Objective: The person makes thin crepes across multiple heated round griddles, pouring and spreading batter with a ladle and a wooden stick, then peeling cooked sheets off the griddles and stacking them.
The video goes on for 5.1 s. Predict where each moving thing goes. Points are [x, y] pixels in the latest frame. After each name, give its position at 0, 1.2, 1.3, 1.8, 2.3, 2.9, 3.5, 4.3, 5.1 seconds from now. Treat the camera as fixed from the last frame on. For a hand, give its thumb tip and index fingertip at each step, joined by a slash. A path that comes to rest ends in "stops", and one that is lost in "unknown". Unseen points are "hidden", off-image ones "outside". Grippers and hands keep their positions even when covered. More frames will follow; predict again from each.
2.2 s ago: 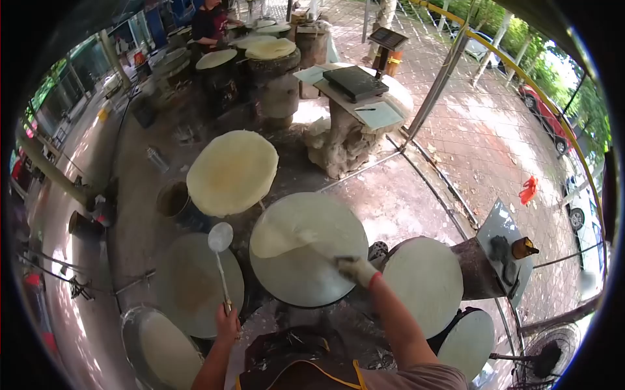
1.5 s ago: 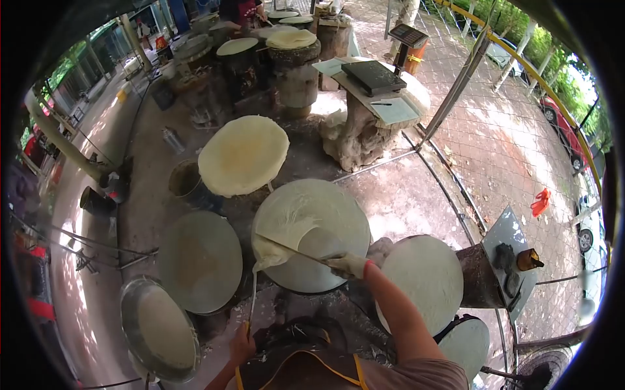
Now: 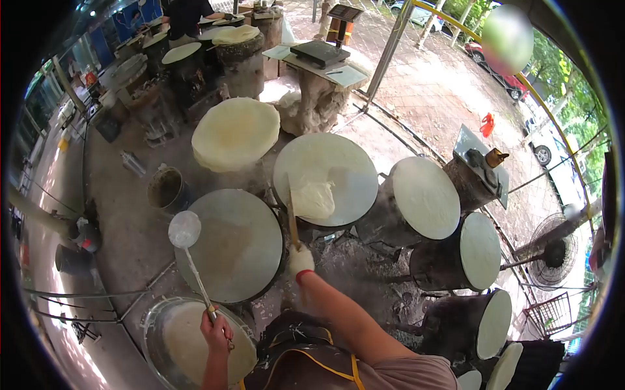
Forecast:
long-handled metal ladle: [197, 276] [328, 261] [335, 260] [348, 244] [325, 240] [333, 234] [334, 231] [351, 224] [234, 229]
flat wooden spreading stick: [293, 222] [365, 220] [371, 210] [365, 240] [363, 200] [363, 189] [364, 188] [358, 220] [276, 237]
left hand: [220, 317]/[218, 308] [346, 301]/[343, 292] [354, 299]/[350, 291] [366, 286]/[360, 280] [335, 280]/[332, 274] [341, 269]/[340, 264] [343, 257]/[343, 261] [357, 253]/[359, 250] [243, 259]/[239, 257]
right hand: [293, 246]/[296, 246] [378, 243]/[375, 244] [382, 233]/[380, 233] [384, 253]/[383, 252] [380, 219]/[375, 212] [370, 200]/[366, 196] [377, 193]/[370, 194] [371, 230]/[365, 226] [292, 258]/[292, 249]

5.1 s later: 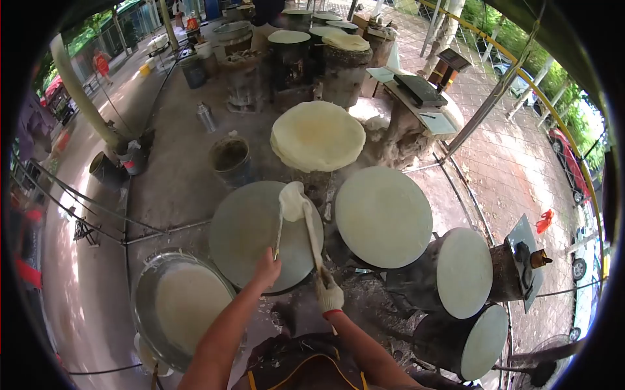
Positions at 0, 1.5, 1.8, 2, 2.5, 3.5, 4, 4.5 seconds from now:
long-handled metal ladle: [280, 226] [204, 234] [198, 246] [186, 241] [173, 289] [197, 341] [185, 347] [161, 366]
flat wooden spreading stick: [315, 252] [266, 235] [277, 225] [260, 241] [282, 220] [278, 246] [304, 263] [242, 307]
left hand: [276, 257]/[272, 253] [184, 269]/[188, 252] [182, 286]/[182, 270] [189, 285]/[183, 271] [196, 314]/[193, 308] [224, 359]/[219, 353] [205, 367]/[202, 360] [177, 388]/[176, 380]
right hand: [321, 277]/[325, 269] [268, 249]/[276, 243] [282, 244]/[283, 240] [272, 249]/[272, 247] [285, 224]/[284, 224] [292, 237]/[296, 242] [317, 272]/[313, 273] [234, 322]/[239, 319]

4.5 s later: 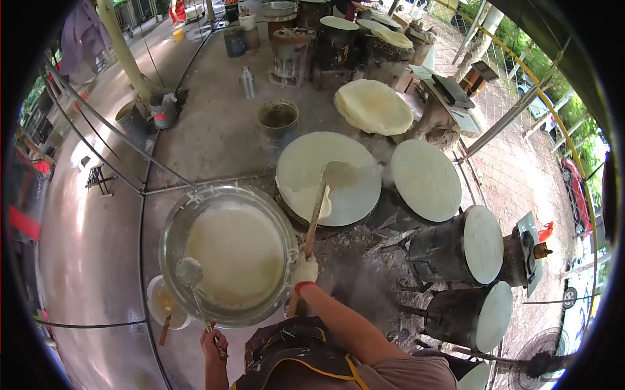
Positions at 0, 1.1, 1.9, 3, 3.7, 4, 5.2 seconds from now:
long-handled metal ladle: [198, 304] [269, 287] [343, 253] [316, 234] [341, 254] [334, 221] [443, 305]
flat wooden spreading stick: [311, 234] [366, 236] [363, 244] [366, 187] [378, 181] [383, 209] [429, 379]
left hand: [214, 331]/[214, 322] [279, 316]/[280, 308] [356, 291]/[352, 284] [326, 271]/[322, 265] [350, 279]/[351, 281] [347, 247]/[345, 252] [422, 319]/[420, 328]
right hand: [301, 249]/[303, 249] [363, 247]/[361, 252] [381, 262]/[380, 259] [379, 197]/[376, 193] [387, 183]/[380, 182] [383, 223]/[379, 220] [442, 370]/[438, 369]

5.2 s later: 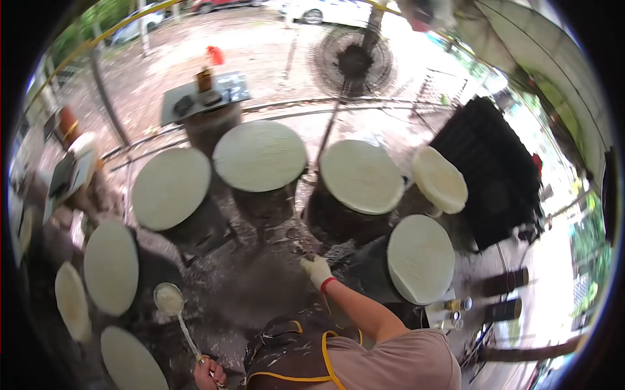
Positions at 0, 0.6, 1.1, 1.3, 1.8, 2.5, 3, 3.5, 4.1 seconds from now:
long-handled metal ladle: [186, 332] [312, 226] [308, 223] [297, 224] [283, 225] [280, 221] [303, 210] [309, 212] [343, 216]
flat wooden spreading stick: [314, 273] [404, 202] [384, 218] [386, 219] [387, 222] [388, 223] [412, 178] [408, 161] [448, 289]
thin round crepe with browned centre: [361, 176] [361, 176] [361, 176] [361, 176] [361, 176] [361, 176] [361, 176] [361, 177] [420, 255]
left hand: [202, 359]/[208, 369] [314, 256]/[317, 262] [308, 250]/[310, 249] [298, 252]/[300, 251] [281, 252]/[284, 251] [280, 245]/[283, 244] [302, 236]/[303, 238] [311, 235]/[311, 237] [332, 231]/[335, 233]
right hand: [301, 260]/[304, 258] [399, 204]/[398, 203] [366, 223]/[368, 224] [371, 221]/[372, 224] [370, 225]/[373, 228] [373, 227]/[375, 225] [407, 186]/[408, 192] [402, 170]/[402, 170] [448, 281]/[446, 283]

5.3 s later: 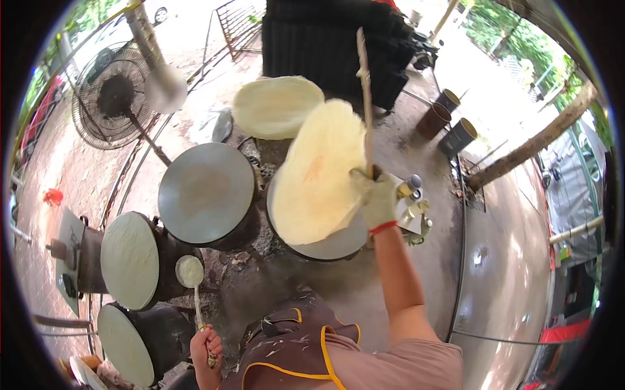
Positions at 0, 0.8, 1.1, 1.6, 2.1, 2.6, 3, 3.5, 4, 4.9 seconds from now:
long-handled metal ladle: [197, 305] [190, 281] [191, 285] outside outside outside outside outside hidden [361, 297]
flat wooden spreading stick: [368, 132] [273, 97] [277, 125] [216, 300] outside outside outside outside outside [372, 290]
thin round crepe with browned centre: [317, 172] [277, 91] [276, 107] stops
left hand: [205, 329]/[208, 327] [205, 299]/[204, 308] [209, 304]/[211, 312] outside outside outside outside outside outside [377, 321]/[378, 329]
right hand: [353, 172]/[356, 168] [291, 95]/[289, 93] [288, 125]/[286, 122] [241, 292]/[224, 289] outside outside outside outside outside [395, 286]/[383, 281]

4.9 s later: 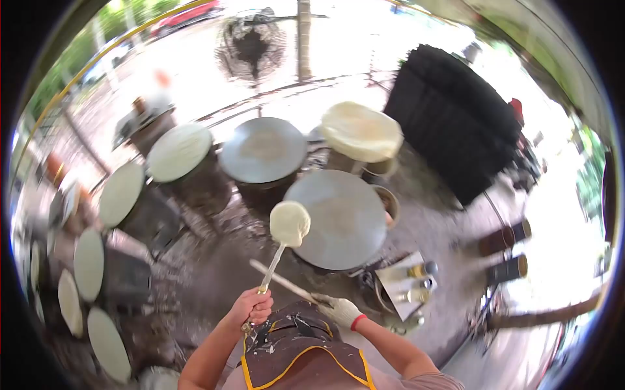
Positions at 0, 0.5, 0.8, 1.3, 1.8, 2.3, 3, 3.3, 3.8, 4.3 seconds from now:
long-handled metal ladle: [274, 263] [350, 222] [346, 198] [322, 180] [300, 179] [284, 168] [268, 193] [268, 202] [273, 244] [279, 244]
flat wooden spreading stick: [301, 292] [364, 267] [352, 240] [349, 247] [335, 214] [337, 222] [336, 222] [337, 224] [342, 233] [363, 258]
left hand: [268, 294]/[261, 300] [330, 244]/[329, 240] [318, 214]/[320, 207] [291, 191]/[296, 186] [265, 188]/[276, 178] [258, 197]/[263, 193] [262, 222]/[263, 219] [259, 241]/[258, 232] [254, 279]/[253, 265] [255, 279]/[256, 266]
right hand: [320, 307]/[316, 296] [357, 276]/[362, 272] [344, 250]/[349, 248] [340, 248]/[344, 247] [331, 219]/[332, 219] [341, 236]/[341, 235] [349, 236]/[345, 236] [344, 231]/[342, 239] [356, 239]/[351, 242] [364, 260]/[361, 259]

